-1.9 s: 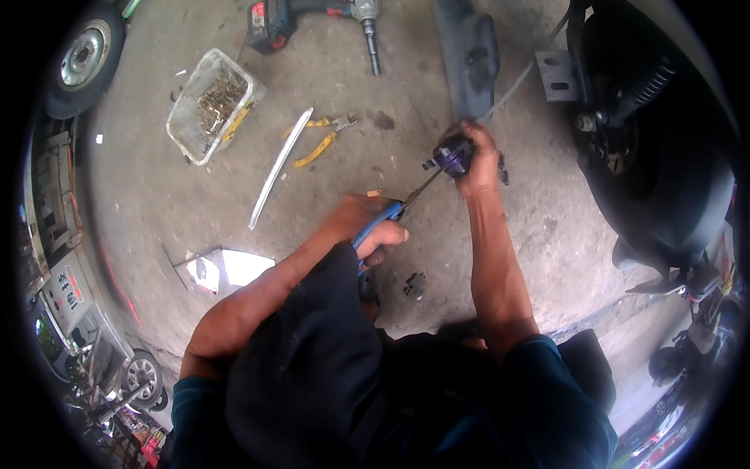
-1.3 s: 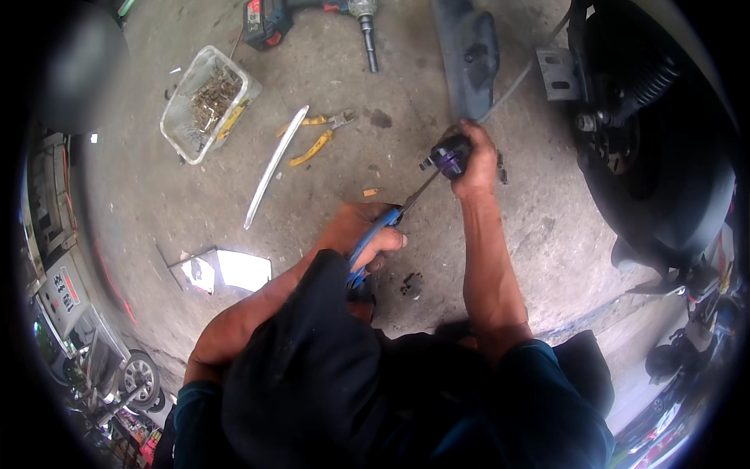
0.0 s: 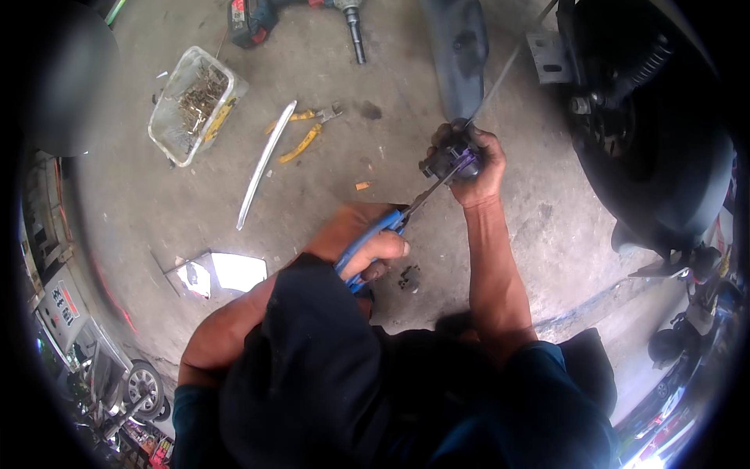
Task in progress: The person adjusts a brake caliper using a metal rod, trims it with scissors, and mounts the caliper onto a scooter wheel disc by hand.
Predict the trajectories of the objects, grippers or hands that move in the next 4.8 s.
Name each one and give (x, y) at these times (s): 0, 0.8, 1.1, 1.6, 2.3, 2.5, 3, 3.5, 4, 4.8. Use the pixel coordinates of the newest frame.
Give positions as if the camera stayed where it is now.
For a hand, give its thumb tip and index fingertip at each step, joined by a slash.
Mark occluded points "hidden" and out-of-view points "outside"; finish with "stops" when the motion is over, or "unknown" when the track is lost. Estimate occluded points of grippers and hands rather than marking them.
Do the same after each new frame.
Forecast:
black and purple brake caliper: (452, 158) (460, 164) (463, 167) (461, 169) (468, 170) (470, 172) (472, 171) (473, 171) (470, 171) (457, 160)
blue-handled scissors: (402, 217) (405, 216) (404, 211) (407, 220) (408, 226) (410, 227) (412, 231) (413, 231) (412, 229) (411, 211)
left hand: (400, 249)/(402, 241) (403, 247)/(398, 247) (396, 239)/(391, 244) (404, 255)/(401, 243) (409, 257)/(409, 252) (413, 258)/(410, 252) (414, 259)/(416, 246) (414, 262)/(420, 237) (412, 259)/(416, 242) (405, 255)/(407, 247)
right hand: (476, 128)/(455, 130) (473, 139)/(463, 133) (471, 142)/(464, 141) (475, 142)/(467, 139) (480, 142)/(471, 138) (481, 144)/(472, 141) (488, 147)/(479, 137) (490, 144)/(483, 136) (488, 145)/(481, 134) (473, 134)/(463, 128)

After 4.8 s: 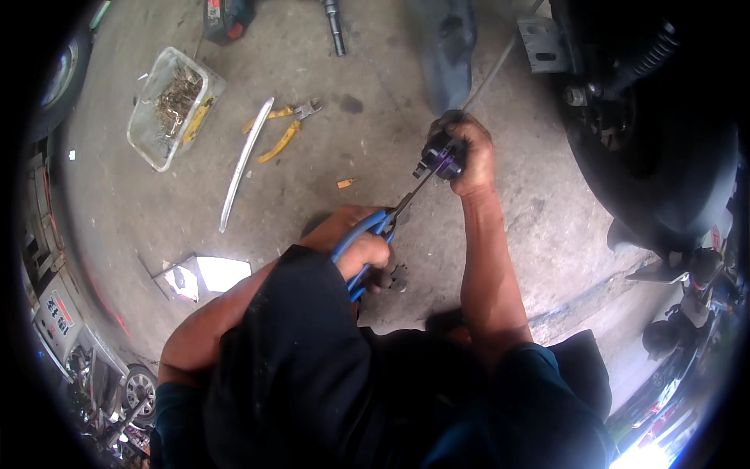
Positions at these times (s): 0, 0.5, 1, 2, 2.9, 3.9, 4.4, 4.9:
black and purple brake caliper: (443, 152) (436, 151) (445, 151) (524, 183) (548, 161) (556, 176) (551, 188) (557, 190)
blue-handled scissors: (389, 217) (308, 193) (304, 192) (295, 189) stops
left hand: (386, 262)/(389, 252) (305, 222)/(301, 186) (336, 193)/(336, 148) (564, 152)/(579, 128) (537, 138)/(549, 146) (543, 143)/(555, 150) (547, 146)/(558, 153) (557, 147)/(566, 152)
right hand: (460, 125)/(449, 119) (457, 119)/(442, 114) (465, 121)/(446, 115) (548, 173)/(534, 157) (557, 172)/(563, 158) (588, 203)/(599, 176) (579, 198)/(586, 175) (577, 205)/(589, 182)

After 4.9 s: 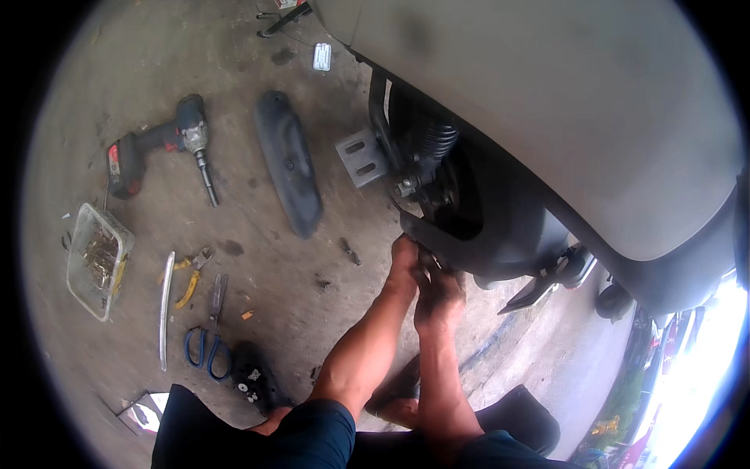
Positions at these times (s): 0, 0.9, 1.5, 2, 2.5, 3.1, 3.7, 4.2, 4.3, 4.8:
black and purple brake caliper: (427, 263) hidden hidden hidden hidden hidden hidden hidden hidden (411, 253)
left hand: (419, 225)/(430, 225) (402, 219)/(399, 216) (422, 218)/(411, 222) (422, 217)/(424, 224) (423, 211)/(426, 224) (420, 214)/(420, 222) (423, 214)/(421, 216) (426, 213)/(418, 212) (428, 214)/(419, 212) (417, 211)/(379, 197)
right hand: (443, 272)/(450, 247) (442, 237)/(433, 220) (460, 229)/(439, 214) (469, 229)/(450, 213) (468, 224)/(451, 209) (464, 220)/(451, 201) (473, 224)/(452, 204) (474, 226)/(451, 206) (474, 227)/(450, 207) (425, 261)/(413, 232)

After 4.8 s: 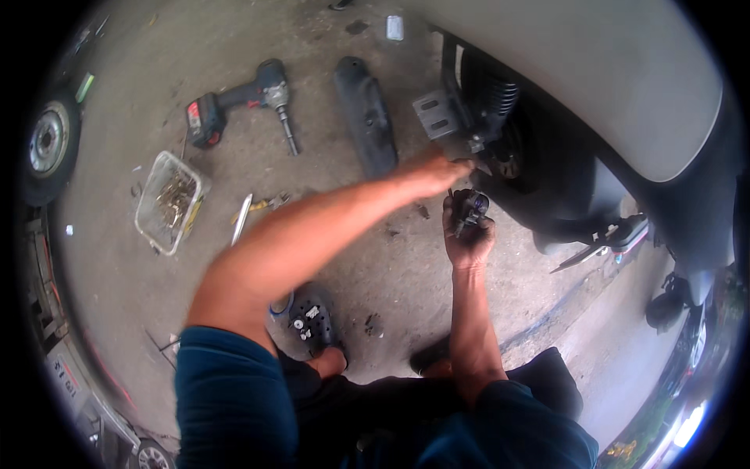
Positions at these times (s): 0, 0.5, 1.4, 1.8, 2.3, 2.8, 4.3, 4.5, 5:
black and purple brake caliper: (470, 211) (350, 214) (353, 207) (359, 201) (358, 195) (360, 196) (354, 198) (354, 200) (349, 202)
blue-handled scissors: (279, 307) (278, 291) (278, 262) stops
long flat metal rod: (231, 252) (231, 252) (231, 252) (231, 252) (233, 247) (299, 261) (279, 235) (276, 237) (286, 243)
left hand: (476, 168)/(442, 156) (341, 209)/(332, 197) (286, 290)/(269, 274) (275, 301)/(259, 281) (230, 291)/(222, 286) (280, 327)/(279, 301) (254, 304)/(266, 272) (245, 299)/(261, 269) (248, 314)/(268, 283)
right hand: (482, 219)/(472, 191) (349, 223)/(359, 188) (361, 175)/(345, 182) (379, 169)/(352, 177) (377, 165)/(353, 172) (377, 168)/(356, 173) (360, 175)/(350, 173) (360, 178)/(353, 174) (353, 181)/(349, 176)

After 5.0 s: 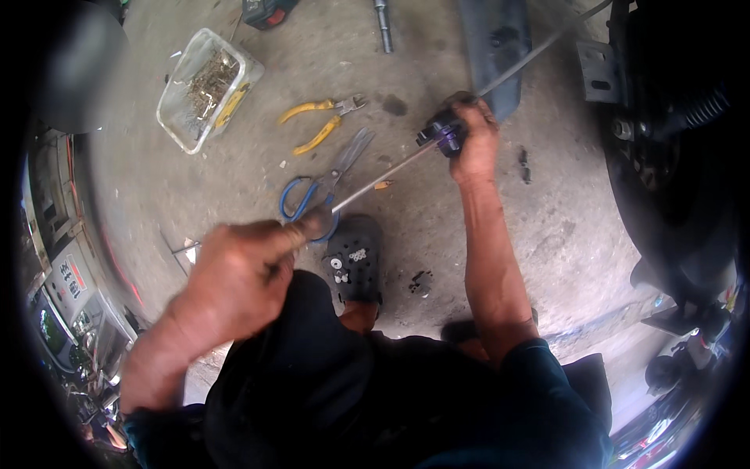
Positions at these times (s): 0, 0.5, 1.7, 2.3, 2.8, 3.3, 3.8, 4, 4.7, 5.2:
black and purple brake caliper: (446, 130) (447, 130) (456, 130) (459, 133) (460, 130) (462, 127) (461, 137) (462, 133) (459, 127) (456, 129)
long flat metal rod: (369, 186) (369, 192) (383, 180) (390, 190) (383, 180) (382, 171) (399, 193) (395, 187) (374, 179) (388, 195)
left hand: (274, 256)/(313, 219) (291, 253)/(327, 221) (303, 245)/(341, 207) (313, 253)/(352, 216) (295, 233)/(337, 196) (296, 228)/(337, 193) (325, 257)/(362, 215) (319, 248)/(355, 206) (296, 219)/(333, 188) (315, 267)/(349, 217)
right hand: (459, 106)/(455, 99) (461, 107)/(455, 100) (471, 106)/(460, 98) (472, 104)/(463, 96) (470, 104)/(461, 96) (476, 98)/(463, 94) (473, 105)/(465, 102) stops

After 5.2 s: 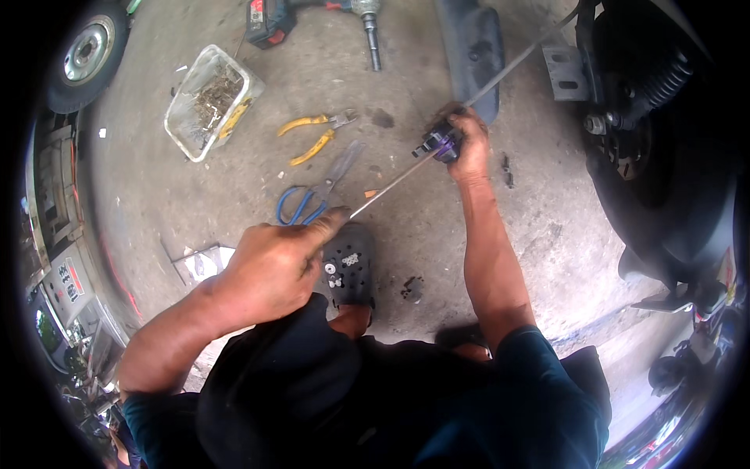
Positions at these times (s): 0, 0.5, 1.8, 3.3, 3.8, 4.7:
black and purple brake caliper: (442, 141) (443, 136) (535, 219) hidden hidden hidden
long flat metal rod: (377, 196) (295, 198) (311, 165) stops
left hand: (311, 260)/(342, 214) (259, 246)/(273, 207) (584, 193)/(609, 154) (572, 207)/(592, 175) (570, 203)/(590, 176) (570, 200)/(592, 173)
right hand: (456, 117)/(445, 109) (460, 112)/(447, 105) (564, 202)/(540, 175) (599, 194)/(603, 192) (597, 191)/(603, 187) (608, 208)/(611, 199)

